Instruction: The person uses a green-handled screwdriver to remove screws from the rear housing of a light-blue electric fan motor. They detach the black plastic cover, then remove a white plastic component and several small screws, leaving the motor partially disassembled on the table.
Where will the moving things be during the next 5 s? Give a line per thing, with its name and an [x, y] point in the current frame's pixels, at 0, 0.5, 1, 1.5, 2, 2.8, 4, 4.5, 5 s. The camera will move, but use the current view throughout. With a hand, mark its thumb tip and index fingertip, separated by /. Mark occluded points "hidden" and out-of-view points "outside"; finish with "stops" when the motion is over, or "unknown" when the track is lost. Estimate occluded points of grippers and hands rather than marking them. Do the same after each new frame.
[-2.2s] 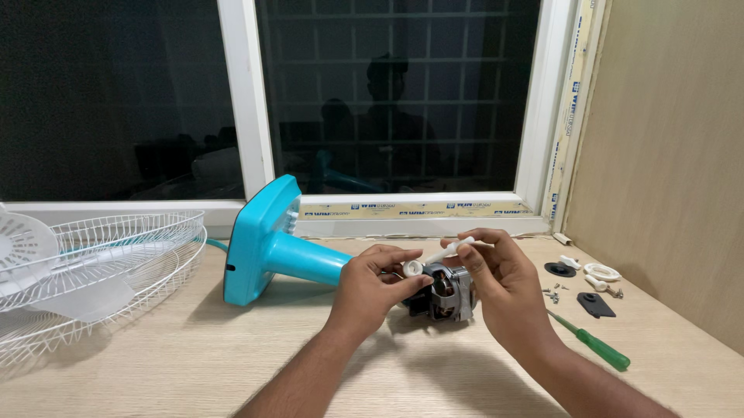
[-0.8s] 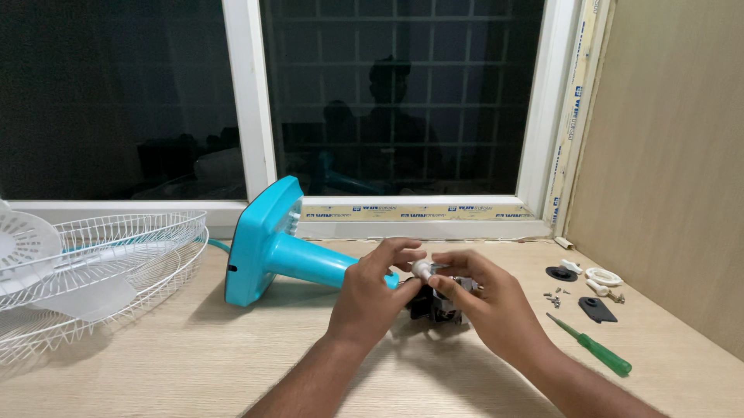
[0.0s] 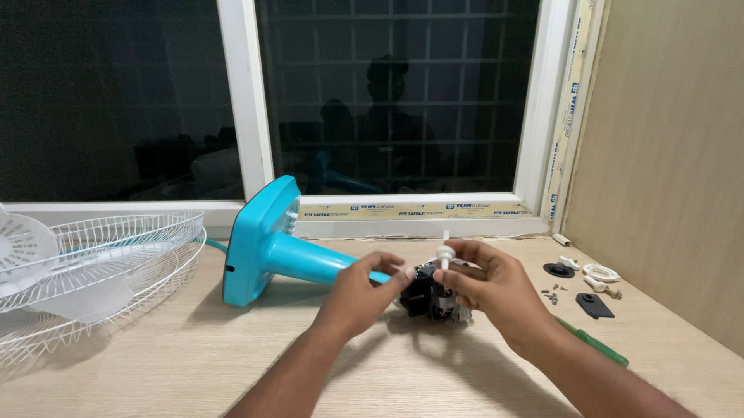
fan motor on light-blue stand: [437, 295] [440, 277] [439, 277] [438, 276] [436, 276] [445, 287] [448, 289] [446, 288] [447, 302]
white plastic gear shaft: [445, 252] [428, 303] [426, 302] [424, 299] [420, 292] stops
small white plastic gear: [445, 254] [428, 304] [425, 300] [423, 298] [418, 291] hidden [415, 282] stops
black plastic cover plate: [594, 305] [594, 305] [594, 305] [594, 305] [594, 305] [594, 305] [591, 298] [497, 246] [435, 279]
left hand: [413, 274]/[402, 263] [417, 310]/[411, 278] [415, 317]/[410, 282] [412, 317]/[409, 283] [418, 313]/[411, 281] [437, 309]/[429, 294] [427, 299]/[419, 271] [416, 290]/[418, 265] [410, 296]/[415, 263]
right hand: [441, 271]/[443, 252] [429, 327]/[425, 295] [426, 322]/[419, 291] [423, 314]/[420, 287] [431, 305]/[430, 293] [462, 284]/[467, 273] [580, 298]/[596, 298] [497, 251]/[494, 252] [446, 280]/[441, 265]

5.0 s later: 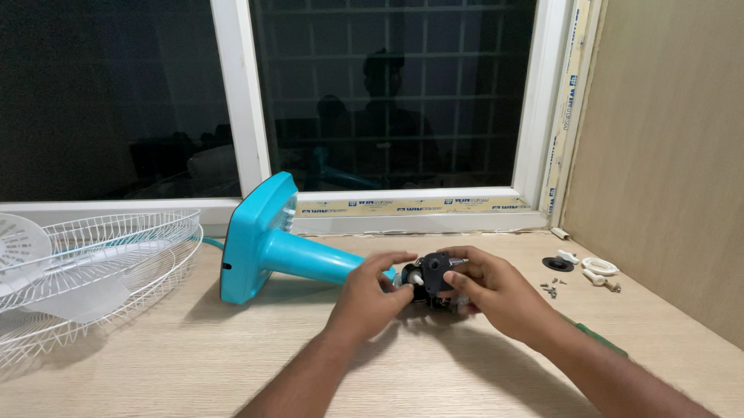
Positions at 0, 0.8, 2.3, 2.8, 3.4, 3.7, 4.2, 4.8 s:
fan motor on light-blue stand: [446, 295] [447, 277] stops
black plastic cover plate: [435, 272] [423, 286] [419, 283] stops
left hand: [409, 289]/[414, 256] [412, 294]/[410, 285] [419, 295]/[421, 264] stops
right hand: [445, 273]/[440, 258] [432, 296]/[429, 268] [574, 266]/[570, 262] [547, 293]/[554, 291] [561, 287]/[557, 286] [556, 291]/[553, 283] [550, 291]/[558, 286] [564, 266]/[562, 274]

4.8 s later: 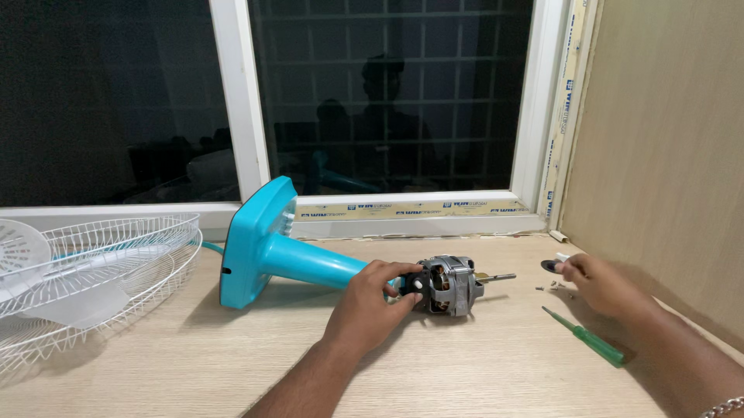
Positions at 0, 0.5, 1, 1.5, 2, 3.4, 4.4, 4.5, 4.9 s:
small metal screw: hidden hidden hidden [572, 285] [575, 278] [445, 281] [440, 288] stops
left hand: [419, 301]/[420, 272] [419, 301]/[421, 272] [418, 302]/[420, 274] [420, 305]/[422, 269] [421, 317]/[421, 270] [418, 318]/[422, 279] [424, 306]/[419, 269] [422, 306]/[419, 267] [419, 294]/[419, 259]
right hand: [563, 270]/[561, 278] [610, 268]/[609, 272] [588, 300]/[587, 290] [575, 289]/[570, 281] [579, 279]/[578, 274] [453, 290]/[445, 276] [446, 296]/[443, 288] stops

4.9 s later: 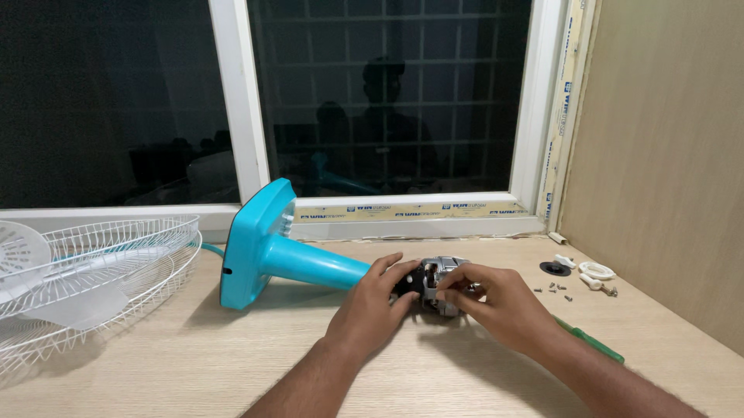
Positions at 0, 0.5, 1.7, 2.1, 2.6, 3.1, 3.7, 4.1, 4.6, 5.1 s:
green-handled screwdriver: [589, 339] [589, 339] [589, 339] [589, 339] [589, 339] [589, 339] [589, 339] [589, 339] [589, 339] [575, 327]
small metal screw: [436, 291] [441, 283] [432, 279] [432, 278] [429, 275] [431, 277] [429, 276] [426, 276] hidden hidden
left hand: [417, 296]/[417, 261] [417, 291]/[415, 269] [424, 316]/[426, 270] [424, 315]/[424, 267] [428, 297]/[432, 262] [425, 301]/[421, 274] [424, 300]/[421, 275] [425, 297]/[420, 273] [420, 296]/[416, 270] [417, 301]/[407, 277]
right hand: [443, 298]/[440, 289] [448, 291]/[446, 286] [439, 290]/[440, 285] [437, 289]/[438, 284] [434, 282]/[435, 280] [437, 287]/[440, 284] [437, 283]/[440, 280] [428, 283]/[439, 281] [519, 289]/[544, 296] [571, 326]/[584, 327]

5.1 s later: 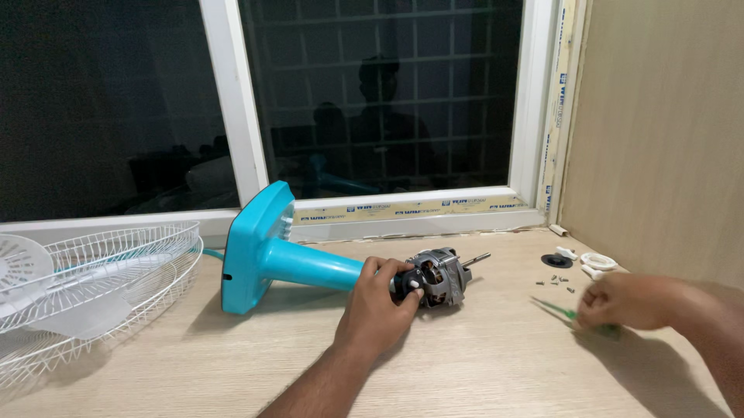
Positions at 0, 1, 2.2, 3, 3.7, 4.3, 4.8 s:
green-handled screwdriver: [578, 318] [467, 281] [464, 284] [457, 278] [461, 283] stops
right hand: [574, 317]/[587, 318] [450, 288]/[463, 278] [449, 295]/[456, 281] [447, 288]/[469, 282] [453, 288]/[468, 287] [451, 288]/[460, 289] [451, 285]/[460, 296]

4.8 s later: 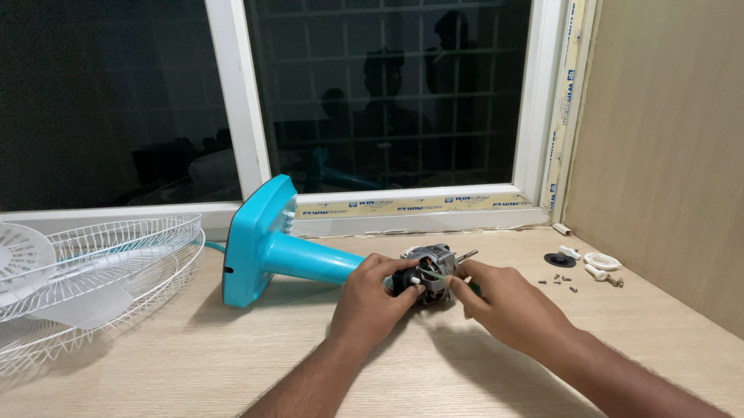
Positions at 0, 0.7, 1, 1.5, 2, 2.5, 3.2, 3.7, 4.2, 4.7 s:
green-handled screwdriver: [458, 281] [458, 282] [457, 283] [444, 278] [434, 279] [433, 279] stops
right hand: [451, 283]/[459, 294] [452, 289]/[458, 293] [451, 288]/[455, 293] [454, 289]/[457, 291] [442, 289]/[454, 299] [443, 276]/[442, 293] [429, 280]/[439, 299] [431, 276]/[434, 286] [431, 272]/[443, 290] [434, 279]/[429, 291]

